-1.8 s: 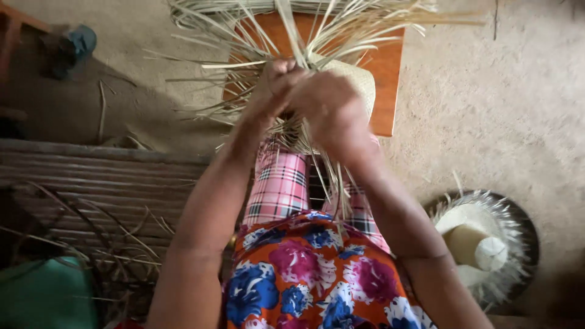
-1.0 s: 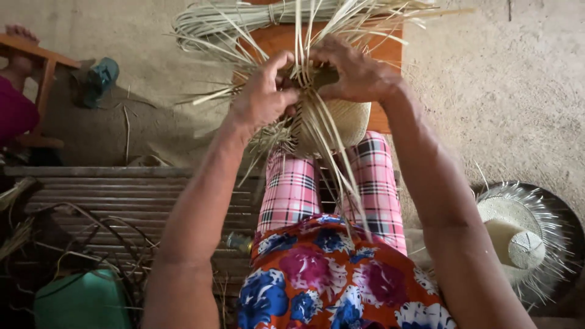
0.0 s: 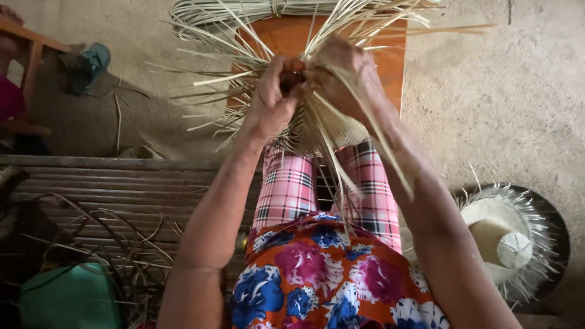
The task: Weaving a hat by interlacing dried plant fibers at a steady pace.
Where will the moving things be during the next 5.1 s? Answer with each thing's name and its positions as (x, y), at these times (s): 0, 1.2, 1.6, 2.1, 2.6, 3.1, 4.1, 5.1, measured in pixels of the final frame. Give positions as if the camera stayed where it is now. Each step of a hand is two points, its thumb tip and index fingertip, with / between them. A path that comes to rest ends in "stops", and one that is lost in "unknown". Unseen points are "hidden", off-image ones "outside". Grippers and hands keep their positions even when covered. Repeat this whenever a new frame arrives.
left hand: (308, 86)/(303, 77) (307, 71)/(295, 75) (313, 73)/(298, 77) (306, 84)/(294, 92) (297, 87)/(295, 63) (297, 81)/(300, 75) (308, 78)/(297, 73) (302, 78)/(300, 79)
right hand: (313, 64)/(319, 74) (348, 92)/(339, 83) (335, 53)/(338, 64) (284, 95)/(276, 99) (307, 88)/(297, 62) (311, 90)/(312, 88) (314, 50)/(318, 57) (325, 79)/(319, 79)

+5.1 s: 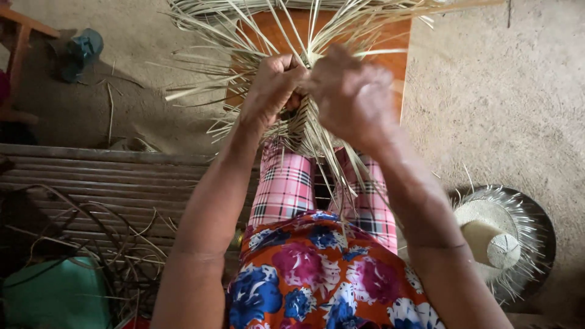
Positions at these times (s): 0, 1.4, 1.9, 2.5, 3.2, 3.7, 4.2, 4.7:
partly woven straw hat with loose fibers: (324, 107) (323, 107) (323, 107) (328, 101) (332, 90) (329, 98) stops
right hand: (330, 78)/(324, 77) (299, 69)/(313, 64) (312, 55)/(319, 66) (333, 110)/(335, 114) (309, 80)/(297, 91) (330, 76)/(310, 54) (305, 64)/(310, 64) (324, 83)/(324, 83)

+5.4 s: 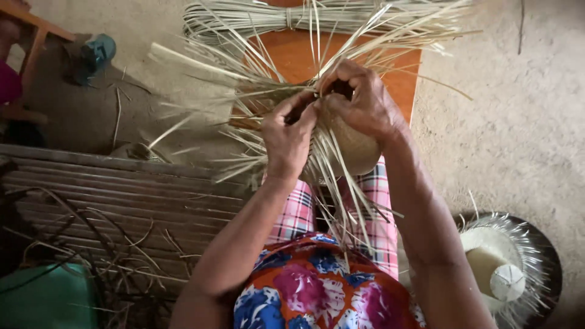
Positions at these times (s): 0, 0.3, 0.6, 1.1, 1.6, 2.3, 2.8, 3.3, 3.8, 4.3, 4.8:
left hand: (320, 105)/(317, 92) (325, 106)/(311, 92) (321, 109)/(305, 99) (321, 104)/(316, 93) (322, 111)/(310, 116) (320, 108)/(307, 77) (308, 112)/(306, 104) (296, 129)/(308, 99) (305, 121)/(305, 108) (309, 61)/(317, 49) (314, 102)/(314, 93)
right hand: (331, 100)/(321, 94) (327, 101)/(318, 97) (325, 101)/(317, 97) (323, 101)/(319, 96) (323, 100)/(319, 98) (320, 100)/(307, 96) (318, 96)/(308, 97) (318, 94)/(305, 94) (317, 95)/(304, 93) (320, 101)/(316, 103) (320, 91)/(323, 91)

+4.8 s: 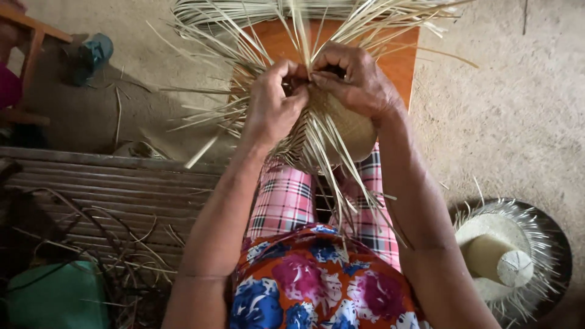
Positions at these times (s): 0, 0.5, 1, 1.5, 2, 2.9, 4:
partly woven straw hat with loose fibers: (327, 123) (335, 113) (333, 113) (336, 117) (333, 119) (332, 118) (328, 122)
left hand: (306, 89)/(305, 80) (300, 80)/(295, 85) (307, 84)/(301, 88) (303, 82)/(302, 87) (304, 86)/(303, 98) (306, 85)/(312, 81) (295, 92)/(305, 105)
right hand: (311, 77)/(314, 77) (289, 98)/(287, 104) (276, 124)/(272, 127) (309, 68)/(308, 69) (311, 55)/(314, 58) (346, 154)/(361, 127) (307, 101)/(335, 80)

